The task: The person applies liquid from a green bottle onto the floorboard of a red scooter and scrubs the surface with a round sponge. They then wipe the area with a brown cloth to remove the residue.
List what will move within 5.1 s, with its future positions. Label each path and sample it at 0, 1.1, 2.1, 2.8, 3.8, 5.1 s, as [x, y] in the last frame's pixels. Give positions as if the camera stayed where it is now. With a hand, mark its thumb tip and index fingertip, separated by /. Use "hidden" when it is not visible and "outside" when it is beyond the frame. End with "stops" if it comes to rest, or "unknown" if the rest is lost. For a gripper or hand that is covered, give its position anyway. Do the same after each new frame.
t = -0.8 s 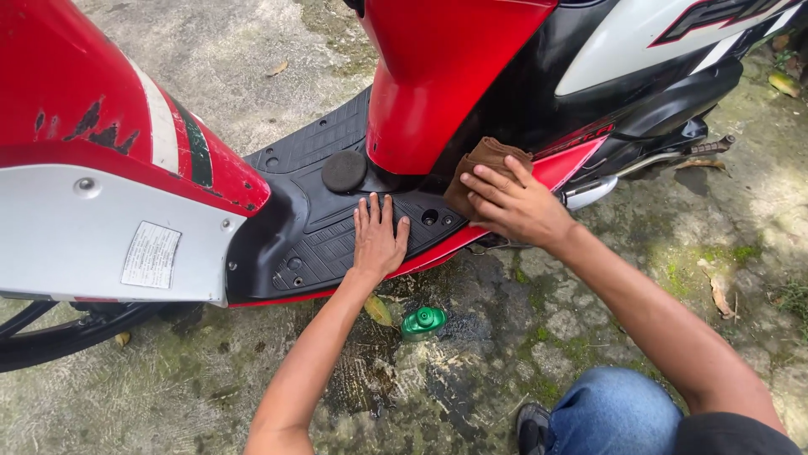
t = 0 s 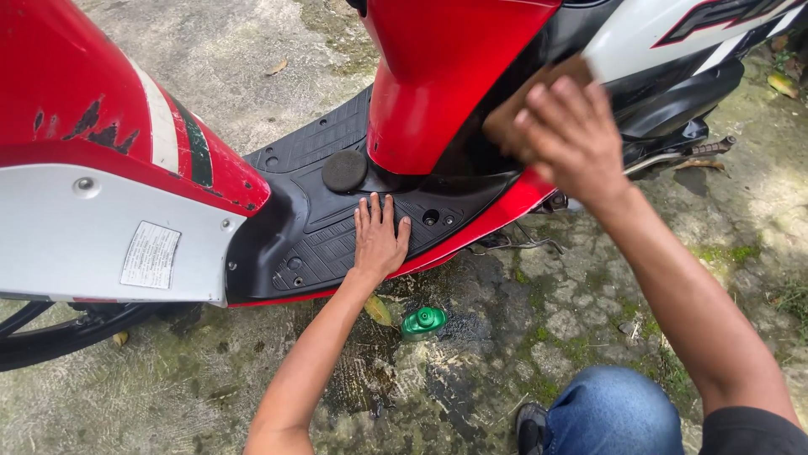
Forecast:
brown cloth: [540, 111] [469, 145] [571, 78] [638, 110] [419, 212] [420, 215]
left hand: [408, 220]/[390, 198] [400, 222]/[382, 199] [400, 222]/[381, 198] [403, 222]/[386, 199] [389, 227]/[383, 200] [403, 201]/[398, 187]
right hand: [522, 152]/[510, 117] [460, 178]/[440, 158] [538, 106]/[541, 83] [595, 131]/[614, 107] [408, 229]/[410, 205] [429, 194]/[437, 178]

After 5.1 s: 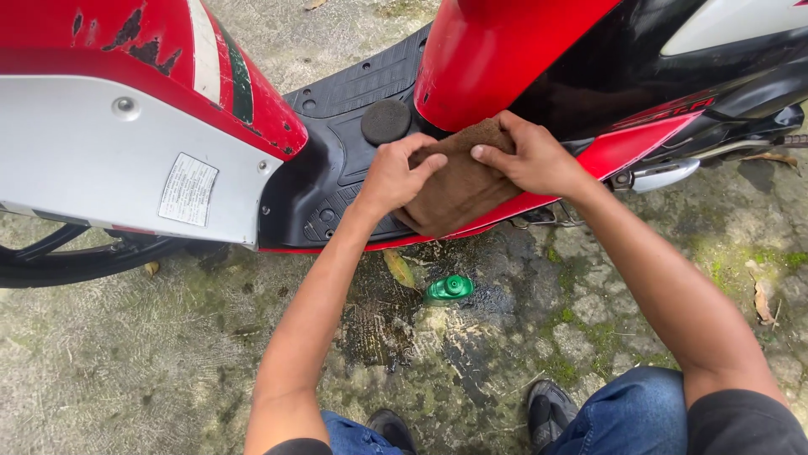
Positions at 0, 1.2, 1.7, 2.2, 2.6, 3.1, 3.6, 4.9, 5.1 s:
brown cloth: [460, 179] [431, 192] [411, 198] [332, 201] [447, 191] [335, 208] [376, 203] [426, 201] [336, 221]
left hand: [444, 162]/[440, 147] [467, 211]/[470, 178] [452, 212]/[449, 179] [377, 205]/[368, 179] [489, 208]/[484, 172] [385, 207]/[370, 181] [418, 209]/[408, 182] [464, 227]/[462, 185] [374, 244]/[377, 209]
right hand: [474, 158]/[483, 141] [518, 167]/[513, 162] [525, 168]/[518, 162] [528, 169]/[520, 164] [527, 172]/[521, 164] [527, 171]/[518, 163] [533, 169]/[523, 161] [515, 167]/[507, 156] [513, 169]/[505, 160]

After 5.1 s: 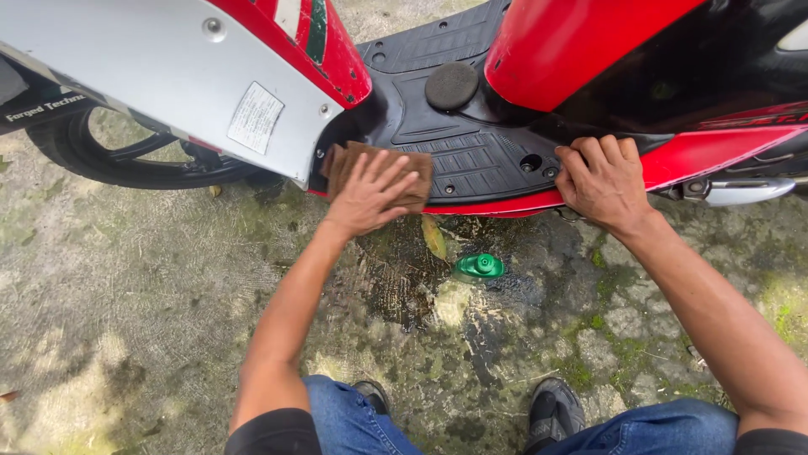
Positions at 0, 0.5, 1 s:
brown cloth: [377, 178] [481, 179] [373, 178]
left hand: [409, 208]/[420, 174] [488, 212]/[524, 187] [384, 208]/[409, 183]
right hand: [567, 158]/[560, 147] [560, 169]/[556, 156] [517, 158]/[517, 145]

